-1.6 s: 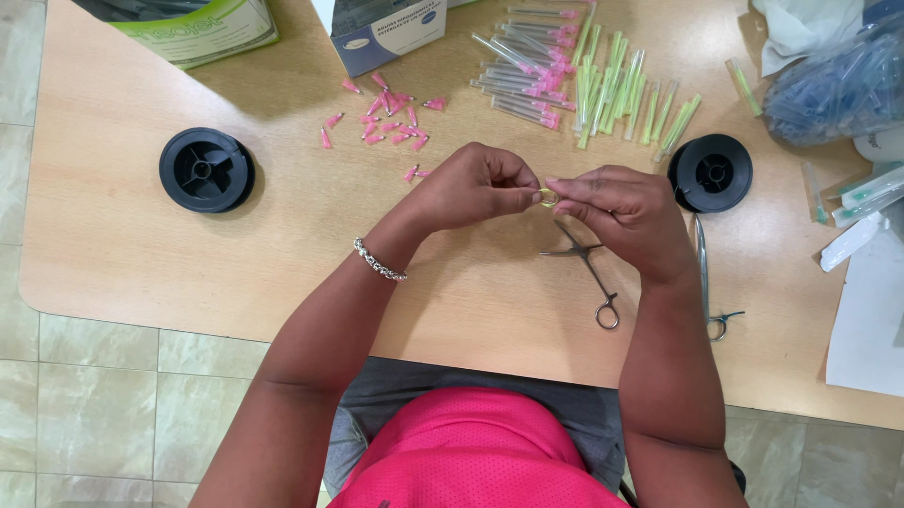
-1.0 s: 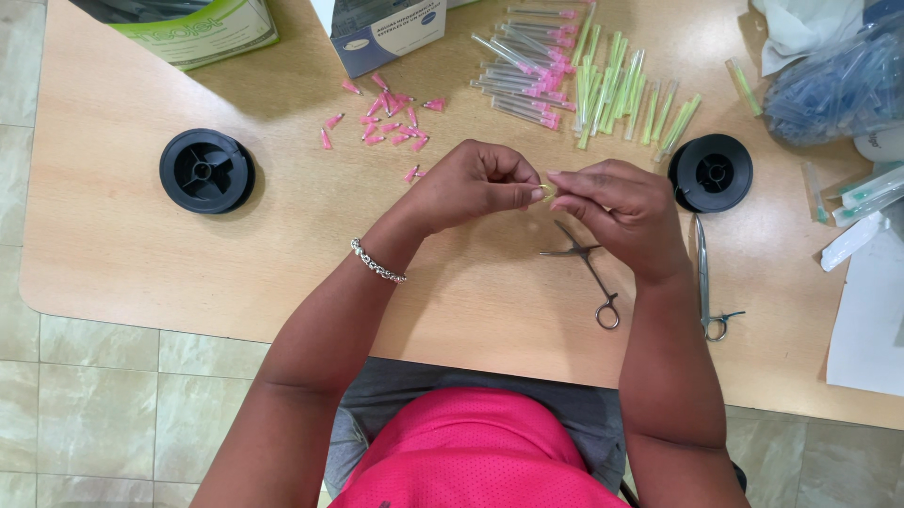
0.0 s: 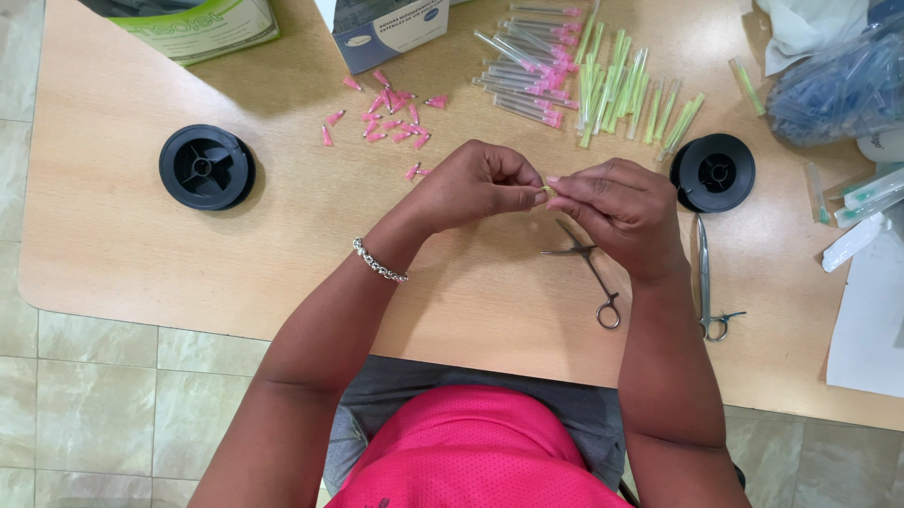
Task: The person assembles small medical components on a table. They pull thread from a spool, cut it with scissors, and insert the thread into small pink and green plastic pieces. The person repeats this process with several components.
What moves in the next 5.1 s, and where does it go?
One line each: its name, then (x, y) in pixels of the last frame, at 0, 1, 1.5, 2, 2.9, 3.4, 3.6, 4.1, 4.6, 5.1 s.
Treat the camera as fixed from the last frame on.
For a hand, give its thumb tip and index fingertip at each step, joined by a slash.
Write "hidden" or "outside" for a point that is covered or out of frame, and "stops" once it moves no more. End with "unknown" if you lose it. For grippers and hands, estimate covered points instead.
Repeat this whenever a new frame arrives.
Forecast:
clear tube with green thread: (548, 190) (547, 187) (551, 189) (550, 186) (547, 185) (547, 169) (547, 166) (625, 116) hidden hidden
left hand: (539, 200)/(542, 194) (539, 194)/(554, 171) (549, 192)/(556, 185) (545, 194)/(548, 187) (540, 192)/(553, 157) (540, 176)/(544, 138) (540, 175)/(543, 138) (507, 134)/(507, 112) (512, 134)/(529, 118) (510, 133)/(518, 134)
right hand: (548, 195)/(552, 186) (548, 191)/(555, 181) (552, 188)/(558, 181) (548, 186)/(557, 182) (550, 184)/(557, 180) (553, 166)/(557, 161) (546, 168)/(550, 165) (639, 142)/(645, 132) (626, 126)/(639, 117) (575, 146)/(581, 140)

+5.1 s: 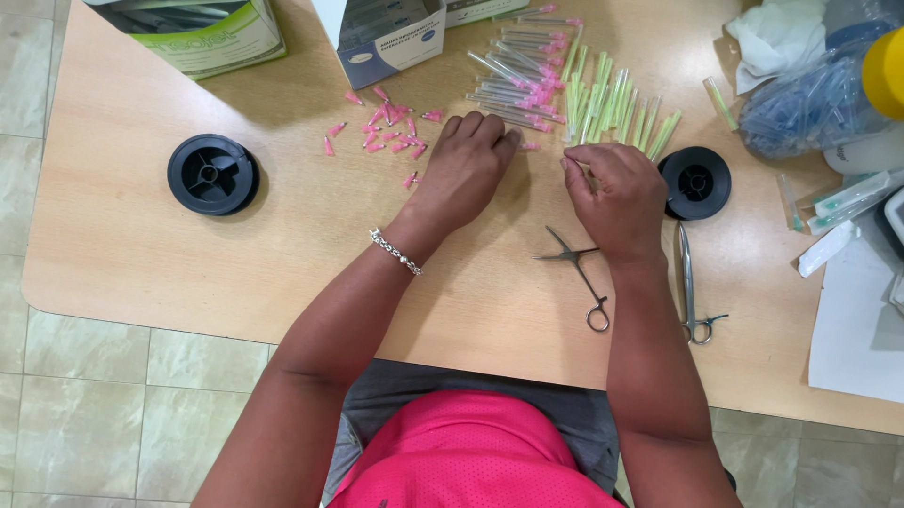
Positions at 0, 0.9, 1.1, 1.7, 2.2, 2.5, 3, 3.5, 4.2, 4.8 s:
black spool of green thread: (694, 182) (694, 182) (694, 182) (694, 182) (694, 182) (705, 176) (602, 155) (591, 162) (580, 159) (697, 117)
needle with pink hub: (527, 145) hidden hidden (533, 194) (509, 194) stops
clear needle cap: (514, 141) hidden hidden hidden (515, 169) (496, 155) stops
length of green thread: hidden hidden hidden hidden hidden hidden hidden hidden (535, 146) (542, 84)
left hand: (503, 146)/(511, 146) (530, 193)/(533, 204) (529, 196)/(545, 202) (506, 153)/(500, 154) (510, 171)/(504, 165) (517, 167)/(515, 146) (560, 205)/(563, 160) (555, 195)/(563, 175) (528, 160)/(539, 150) (454, 91)/(469, 84)
right hand: (564, 157)/(569, 151) (553, 180)/(558, 211) (561, 182)/(571, 214) (536, 190)/(532, 187) (632, 180)/(679, 123) (677, 202)/(735, 125) (568, 199)/(656, 101) (566, 197)/(630, 112) (583, 179)/(610, 148) (680, 145)/(696, 113)

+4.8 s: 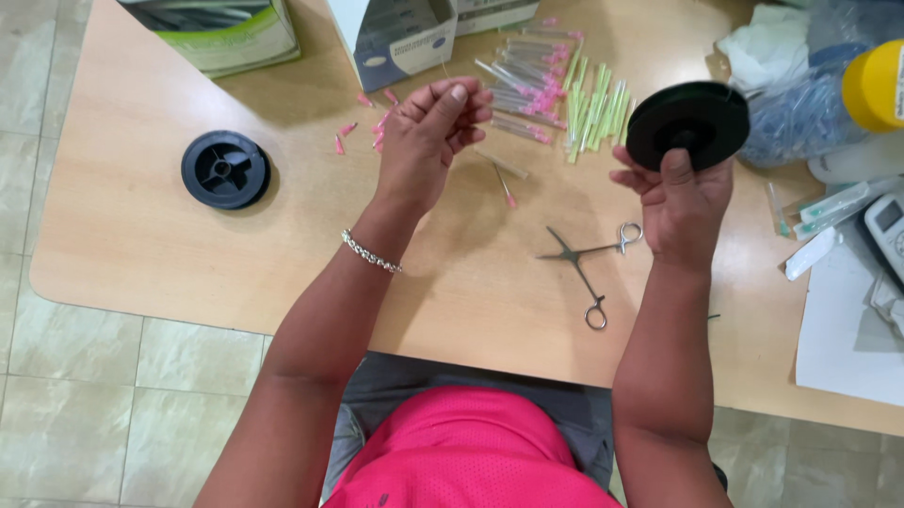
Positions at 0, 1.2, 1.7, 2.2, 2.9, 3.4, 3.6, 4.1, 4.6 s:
black spool of green thread: (686, 126) (881, 296) (803, 271) (721, 239) (746, 180) (713, 180) stops
steel scissors: (711, 295) (711, 295) (711, 295) (711, 295) (711, 295) (711, 295) (711, 295) (706, 289) (695, 267)
length of green thread: (544, 93) (327, 107) hidden hidden hidden hidden hidden hidden (662, 205)
right hand: (671, 153)/(685, 124) (803, 303)/(836, 242) (732, 266)/(767, 245) (667, 241)/(695, 221) (714, 184)/(771, 181) (702, 192)/(748, 203) (702, 284)/(727, 272) (686, 333)/(699, 318) (671, 286)/(651, 298)

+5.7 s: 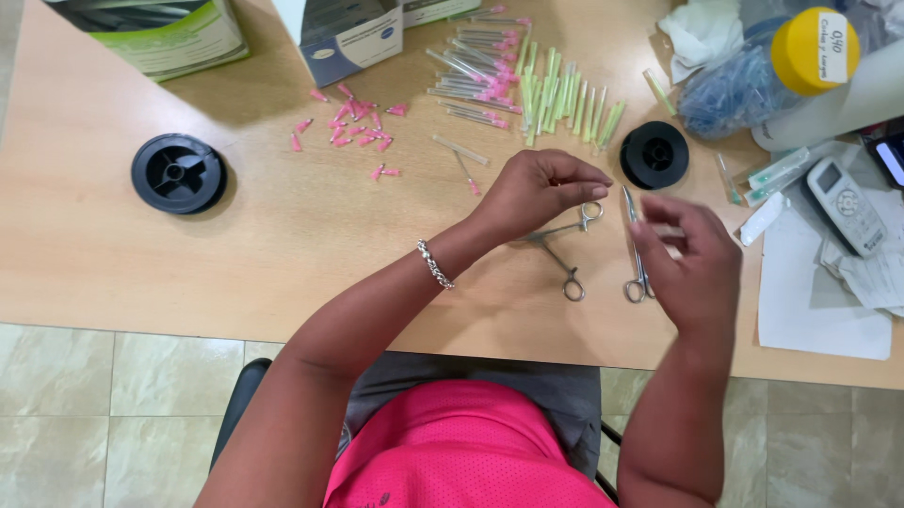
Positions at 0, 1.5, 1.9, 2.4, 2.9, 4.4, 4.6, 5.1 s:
needle with pink hub: (470, 181) hidden (453, 122) (459, 124) (471, 134) (449, 117) (450, 115) (462, 121)
length of green thread: (607, 198) (577, 135) (558, 158) (510, 178) (508, 157) (492, 162) (486, 160) (480, 172)
left hand: (604, 192)/(608, 181) (478, 194)/(478, 191) (451, 110)/(452, 103) (449, 107)/(452, 107) (459, 111)/(459, 107) (443, 101)/(437, 103) (450, 104)/(438, 101) (465, 116)/(448, 99)
right hand: (630, 227)/(644, 203) (610, 122)/(608, 125) (571, 132)/(572, 128) (524, 163)/(526, 159) (512, 170)/(513, 169) (498, 174)/(517, 161) (497, 166)/(505, 163) (491, 175)/(516, 150)

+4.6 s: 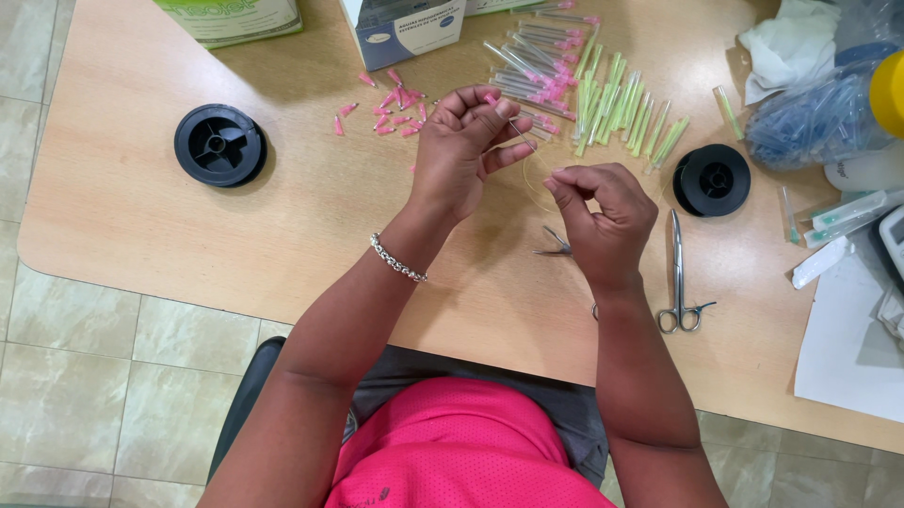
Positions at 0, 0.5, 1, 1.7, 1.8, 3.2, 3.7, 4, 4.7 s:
needle with pink hub: (504, 114) (516, 122) (525, 132) (562, 198) (561, 194) (560, 180) (558, 189) stops
length of green thread: (538, 169) (529, 180) (532, 192) (515, 253) (515, 250) (536, 240) (582, 168) (591, 167) (589, 160)
left hand: (508, 105)/(495, 100) (522, 120)/(505, 98) (528, 125)/(503, 102) (568, 209)/(573, 179) (567, 204)/(572, 172) (563, 188)/(568, 168) (561, 194)/(570, 176) stops
right hand: (548, 176)/(558, 175) (540, 185)/(572, 163) (548, 176)/(576, 168) (615, 150)/(608, 157) (666, 143)/(660, 151) (620, 152)/(669, 112) (594, 156)/(603, 147) (635, 139)/(646, 132) (649, 135)/(658, 129)

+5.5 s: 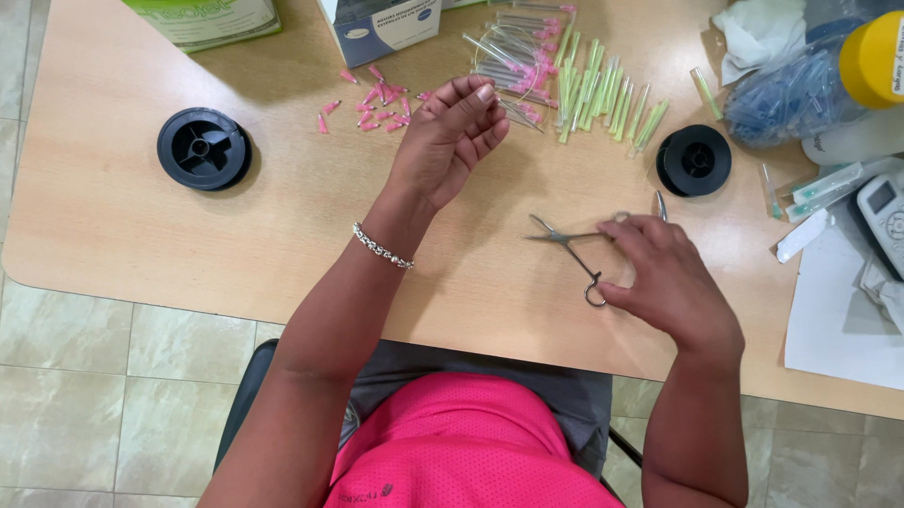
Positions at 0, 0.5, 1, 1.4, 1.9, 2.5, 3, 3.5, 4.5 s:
needle with pink hub: (506, 106) (523, 103) (514, 93) (520, 96) (520, 99) (520, 103) (524, 104) (524, 104) (520, 114)
steel forceps: (561, 237) (570, 232) (508, 115) (520, 117) (519, 118) (519, 121) (524, 120) (523, 120) (521, 129)
left hand: (489, 93)/(486, 88) (504, 106)/(501, 99) (490, 94)/(486, 88) (503, 100)/(498, 92) (504, 101)/(508, 98) (506, 104)/(509, 105) (510, 106)/(514, 105) (509, 104)/(514, 104) (505, 108)/(512, 117)
right hand: (604, 288)/(599, 226) (598, 271)/(603, 248) (479, 209)/(497, 201) (497, 198)/(507, 199) (501, 203)/(511, 204) (500, 204)/(512, 203) (504, 205)/(515, 205) (503, 204)/(515, 206) (511, 208)/(512, 223)

